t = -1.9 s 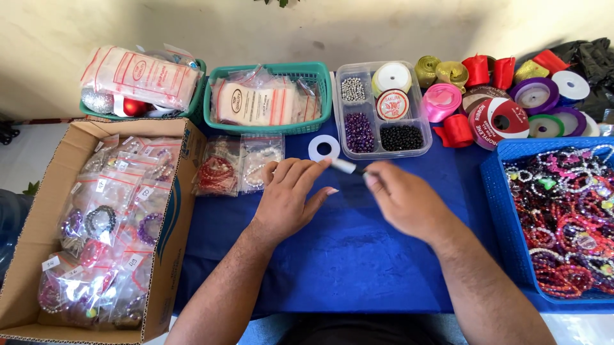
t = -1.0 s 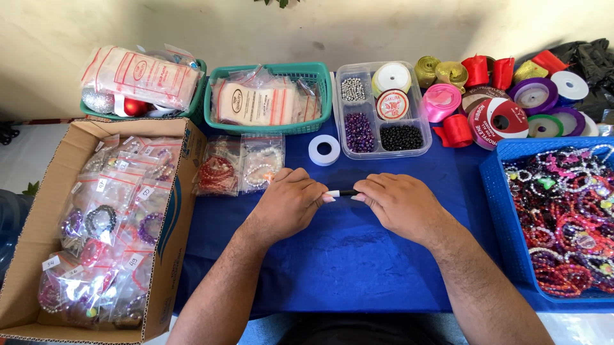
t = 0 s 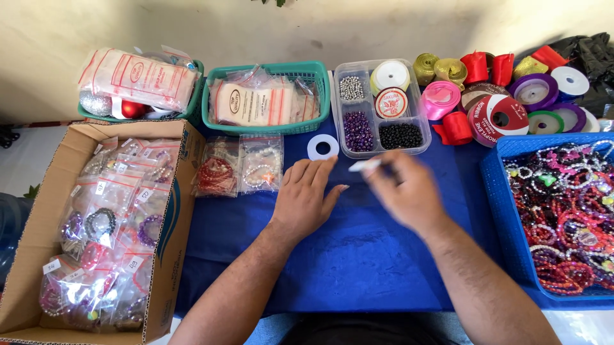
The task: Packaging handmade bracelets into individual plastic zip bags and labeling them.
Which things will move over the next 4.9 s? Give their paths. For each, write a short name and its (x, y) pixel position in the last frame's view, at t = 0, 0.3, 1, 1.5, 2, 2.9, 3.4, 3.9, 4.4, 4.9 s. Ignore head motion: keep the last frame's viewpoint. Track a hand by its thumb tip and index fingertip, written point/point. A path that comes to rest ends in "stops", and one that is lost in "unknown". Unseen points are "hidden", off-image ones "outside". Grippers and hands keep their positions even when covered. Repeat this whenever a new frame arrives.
black marker pen: (390, 172) (451, 131) (443, 135) (356, 195) (369, 199) (400, 186) (396, 202) (388, 210) stops
white pen cap: (364, 166) hidden hidden hidden hidden (423, 212) (434, 214) (425, 224) stops
white label sticker roll: (322, 148) (322, 148) (335, 173) (341, 196) (341, 196) (338, 197) stops
left hand: (343, 189)/(337, 162) (342, 186)/(328, 148) (334, 187)/(335, 156) (340, 205)/(342, 182) (336, 210)/(338, 191) stops
right hand: (368, 170)/(376, 167) (444, 130)/(453, 136) (426, 146)/(444, 131) (353, 210)/(350, 192) (363, 208)/(358, 186) (378, 225)/(381, 173) (368, 198)/(360, 191) (360, 205)/(359, 200) stops

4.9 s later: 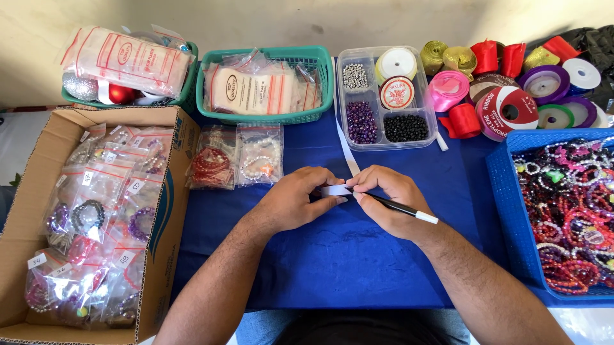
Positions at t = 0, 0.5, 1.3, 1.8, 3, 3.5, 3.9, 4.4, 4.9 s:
black marker pen: (389, 203) (385, 205) (385, 204) (390, 203) (432, 159) (417, 171) (418, 176) (429, 166) (429, 166)
white pen cap: (427, 218) (422, 220) (422, 219) (426, 220) (414, 180) (397, 186) (401, 189) hidden hidden
white label sticker roll: (334, 191) (333, 190) (334, 191) (335, 191) (338, 189) (337, 189) (338, 188) (341, 188) (341, 180)
right hand: (359, 195)/(361, 192) (357, 197)/(358, 192) (357, 197)/(360, 192) (361, 195)/(363, 192) (452, 165)/(447, 135) (427, 171)/(433, 150) (433, 168)/(438, 146) (365, 188)/(365, 177) (342, 192)/(361, 174)

